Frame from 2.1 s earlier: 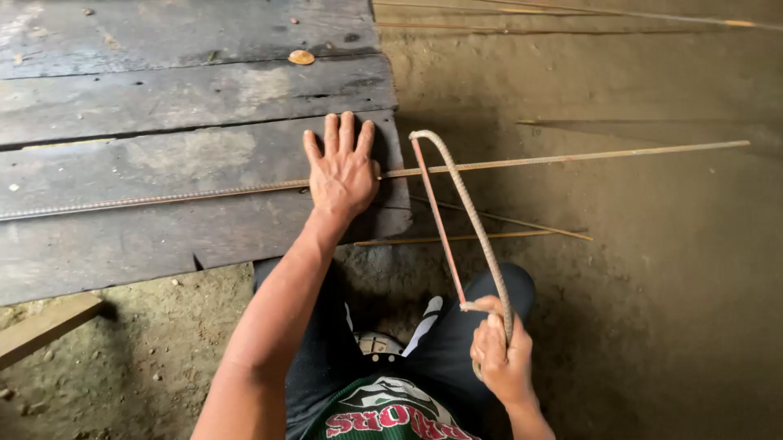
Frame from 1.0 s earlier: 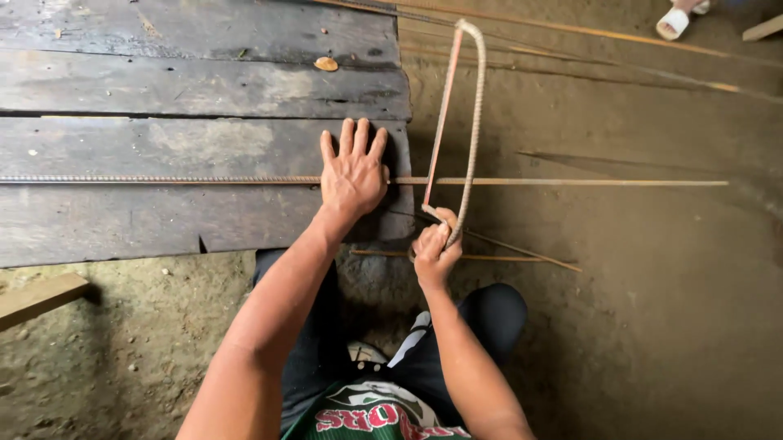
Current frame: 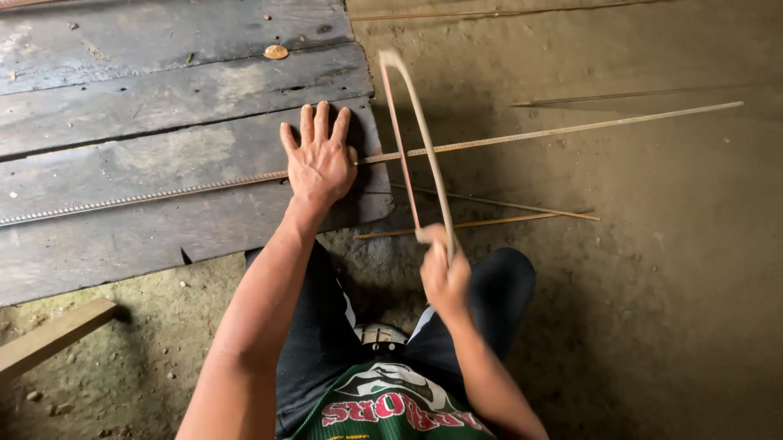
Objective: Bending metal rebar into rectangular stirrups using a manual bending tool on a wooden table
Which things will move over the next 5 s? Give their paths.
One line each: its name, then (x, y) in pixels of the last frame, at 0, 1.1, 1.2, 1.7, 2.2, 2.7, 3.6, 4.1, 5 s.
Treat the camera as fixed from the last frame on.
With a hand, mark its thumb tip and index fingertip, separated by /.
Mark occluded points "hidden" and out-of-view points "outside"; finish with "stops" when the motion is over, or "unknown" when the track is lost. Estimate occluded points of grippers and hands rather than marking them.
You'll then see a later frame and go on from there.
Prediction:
hacksaw with bent rebar frame: (433, 161) (428, 140) (429, 111) (446, 217) (442, 192) (450, 229) (428, 142) (449, 229) (424, 109)
right hand: (437, 245)/(421, 240) (426, 233)/(418, 222) (425, 193)/(412, 188) (449, 306)/(432, 297) (451, 269)/(436, 258) (456, 319)/(441, 309) (434, 219)/(419, 214) (458, 313)/(443, 304) (421, 193)/(405, 186)

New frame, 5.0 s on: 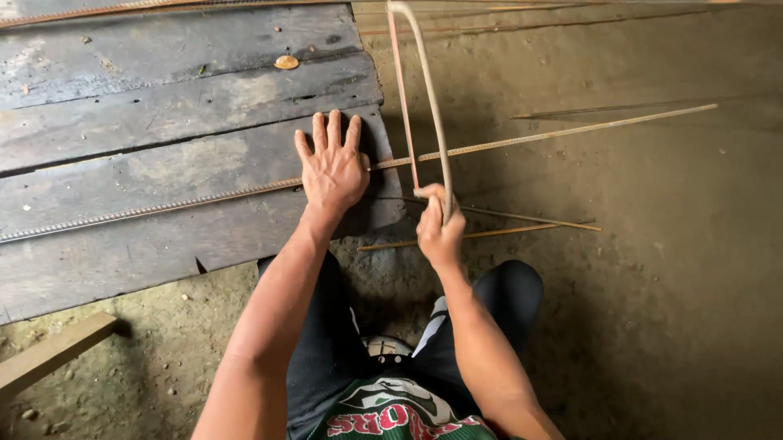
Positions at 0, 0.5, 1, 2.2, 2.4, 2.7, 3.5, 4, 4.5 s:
hacksaw with bent rebar frame: (436, 116) (461, 214) (458, 223) (451, 186) (464, 228) (446, 115) (450, 186) (443, 120) (447, 121)
right hand: (433, 199)/(417, 193) (462, 300)/(448, 294) (454, 307)/(437, 299) (450, 269)/(430, 267) (461, 309)/(442, 305) (441, 193)/(429, 190) (444, 273)/(432, 269) (434, 204)/(420, 199) (431, 209)/(422, 205)

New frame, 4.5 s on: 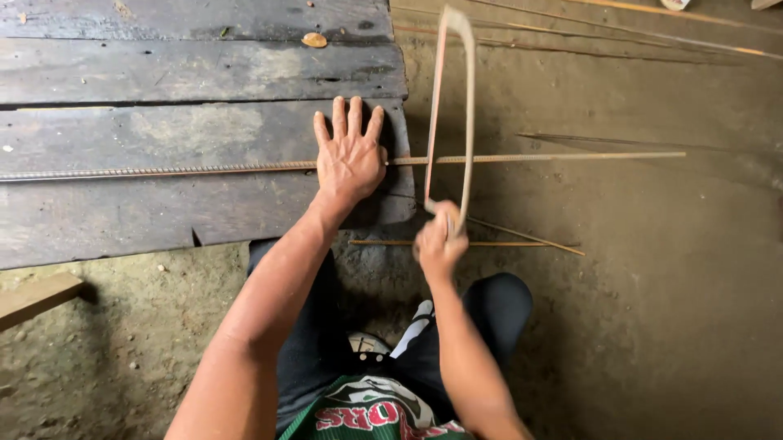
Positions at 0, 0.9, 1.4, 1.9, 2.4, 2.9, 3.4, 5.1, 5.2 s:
hacksaw with bent rebar frame: (469, 128) (436, 224) (450, 124) (450, 140) (447, 237) (463, 225) (451, 136) (463, 169) (467, 131)
right hand: (439, 214)/(430, 209) (438, 312)/(431, 330) (442, 202)/(420, 218) (440, 219)/(417, 228) (451, 330)/(433, 314) (468, 301)/(461, 334) (448, 211)/(423, 241) (460, 256)/(450, 283) (457, 214)/(440, 244)

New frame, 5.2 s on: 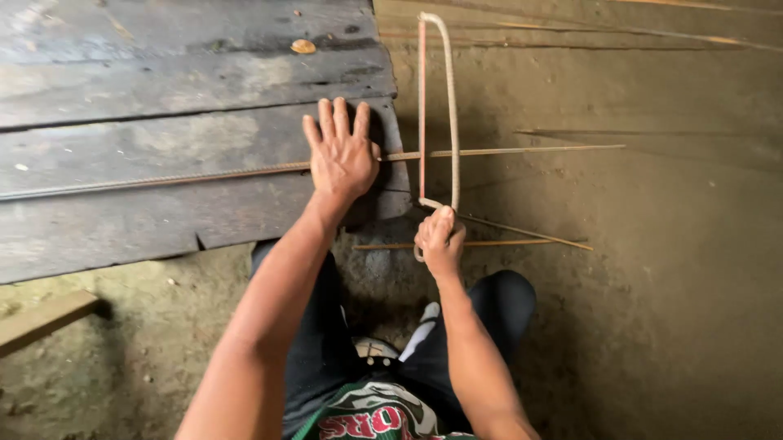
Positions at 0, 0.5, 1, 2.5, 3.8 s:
hacksaw with bent rebar frame: (453, 127) (448, 151) (452, 131) (457, 149) (459, 146)
right hand: (449, 210)/(434, 241) (456, 240)/(432, 265) (463, 228)/(447, 224) (474, 225)/(451, 242) (464, 214)/(454, 249)

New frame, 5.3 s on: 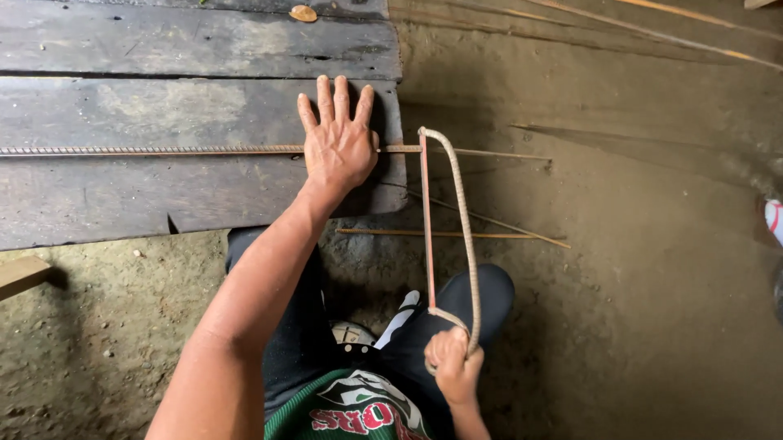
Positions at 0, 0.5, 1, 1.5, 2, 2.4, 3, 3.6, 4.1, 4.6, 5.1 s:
hacksaw with bent rebar frame: (466, 237) (456, 160) (463, 100) (462, 145) (456, 227) (460, 150) (470, 116) (462, 96) (466, 133) (482, 227) (490, 222)
right hand: (451, 321)/(449, 351) (448, 263)/(437, 271) (442, 186)/(434, 210) (441, 242)/(423, 239) (443, 307)/(430, 340) (441, 237)/(420, 268) (451, 188)/(425, 223) (448, 172)/(429, 215) (457, 218)/(448, 255) (476, 308)/(471, 342) (487, 302)/(479, 335)

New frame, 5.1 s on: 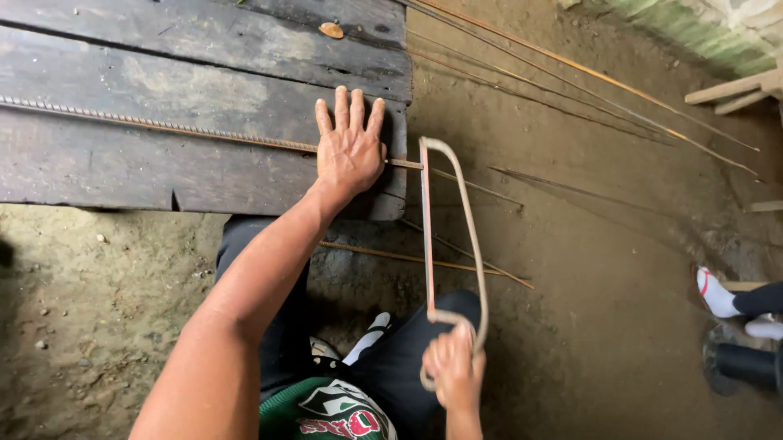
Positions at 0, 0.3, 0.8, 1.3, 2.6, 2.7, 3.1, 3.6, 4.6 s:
hacksaw with bent rebar frame: (473, 244) (465, 154) (461, 241) (457, 243) (453, 240) (456, 256) (455, 147) (462, 167) (447, 244)
left hand: (379, 146)/(377, 103) (381, 147)/(378, 104) (379, 146)/(378, 103) (379, 147)/(376, 103) (379, 147)/(377, 104) (381, 148)/(379, 103) (377, 145)/(376, 105) (377, 141)/(372, 106) (350, 105)/(347, 83)
right hand: (464, 319)/(453, 352) (447, 229)/(439, 259) (442, 316)/(434, 346) (436, 319)/(420, 321) (434, 326)/(421, 344) (430, 334)/(425, 361) (419, 224)/(401, 254) (437, 236)/(428, 225) (433, 316)/(411, 313)

